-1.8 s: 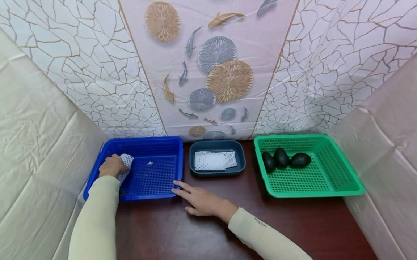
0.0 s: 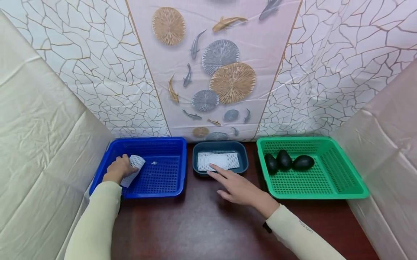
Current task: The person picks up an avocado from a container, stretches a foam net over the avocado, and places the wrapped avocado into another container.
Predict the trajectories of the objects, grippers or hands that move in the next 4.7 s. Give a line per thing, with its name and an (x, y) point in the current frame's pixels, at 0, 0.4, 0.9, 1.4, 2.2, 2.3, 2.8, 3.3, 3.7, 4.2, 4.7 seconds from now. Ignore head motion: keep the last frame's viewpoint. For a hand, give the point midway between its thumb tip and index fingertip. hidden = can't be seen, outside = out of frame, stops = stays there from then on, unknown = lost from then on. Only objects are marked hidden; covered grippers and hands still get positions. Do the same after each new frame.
left hand: (136, 163) (141, 156) (158, 151) (178, 155) (208, 166) (211, 167) (217, 172) (214, 172) (215, 174) (212, 174) (212, 172)
right hand: (217, 181) (232, 174) (245, 168) (258, 163) (277, 157) (279, 157) (286, 158) (293, 160) (298, 161) stops

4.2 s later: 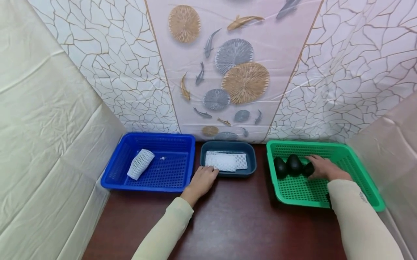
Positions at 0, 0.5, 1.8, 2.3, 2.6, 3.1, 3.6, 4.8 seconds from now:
dark avocado: (309, 169) (308, 169) (309, 168) (312, 167) (312, 167) (312, 166) (300, 165) (256, 182)

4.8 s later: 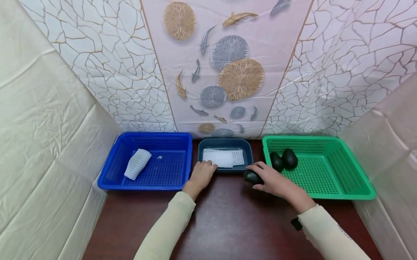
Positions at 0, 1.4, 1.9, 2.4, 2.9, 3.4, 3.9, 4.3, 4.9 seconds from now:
dark avocado: (254, 177) (242, 194) stops
left hand: (218, 168) (218, 168) (218, 168) (218, 168) (218, 168) (218, 167) (217, 157) stops
right hand: (253, 176) (244, 192) (242, 191) (242, 191) (242, 191) (240, 183) (237, 168) (234, 160) (236, 157)

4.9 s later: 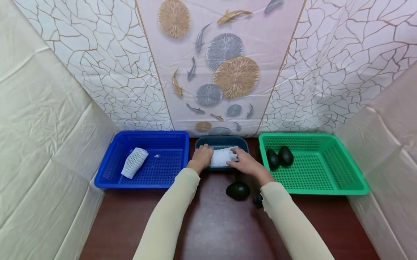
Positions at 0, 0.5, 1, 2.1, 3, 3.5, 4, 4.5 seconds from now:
white foam net sleeve: (222, 157) (221, 157) (222, 157) (224, 154) (229, 159) (232, 160) (236, 160) (232, 166)
left hand: (215, 154) (214, 154) (215, 152) (219, 150) (223, 153) (231, 153) (238, 154) (232, 151)
right hand: (233, 155) (233, 155) (235, 152) (241, 150) (240, 157) (242, 159) (242, 161) (244, 169)

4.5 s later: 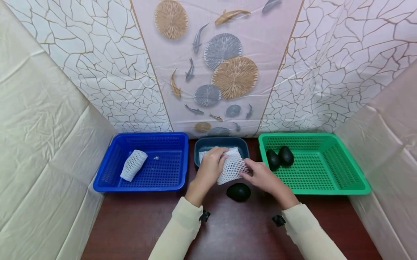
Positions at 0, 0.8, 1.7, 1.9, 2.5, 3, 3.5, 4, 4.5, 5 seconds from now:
white foam net sleeve: (232, 168) (230, 168) (230, 169) (229, 169) (230, 170) (231, 170) (230, 172) (224, 167) stops
left hand: (232, 152) (233, 155) (232, 158) (230, 157) (230, 161) (238, 164) (240, 170) (231, 167) (228, 169) (227, 169)
right hand: (244, 170) (243, 170) (242, 171) (242, 173) (243, 171) (243, 171) (243, 172) (244, 173) (242, 184) (241, 190)

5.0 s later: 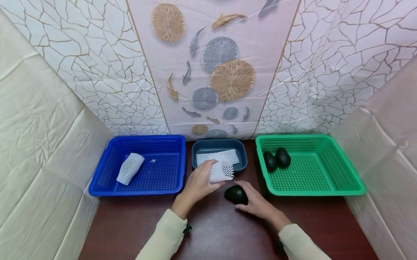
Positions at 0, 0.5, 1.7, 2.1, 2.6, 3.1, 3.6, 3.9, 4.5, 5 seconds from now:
dark avocado: (237, 195) (238, 194) (249, 172) (248, 170) (241, 171) (238, 172) (236, 173) (235, 176) (235, 178) (231, 179)
white foam net sleeve: (221, 172) (219, 173) (218, 172) (219, 171) (221, 172) (225, 173) (226, 176) (227, 178) (229, 180) (230, 179)
left hand: (225, 172) (223, 173) (221, 171) (222, 171) (225, 171) (229, 172) (231, 174) (234, 177) stops
right hand: (239, 192) (240, 191) (252, 170) (250, 168) (244, 170) (239, 172) (240, 173) (238, 175) stops

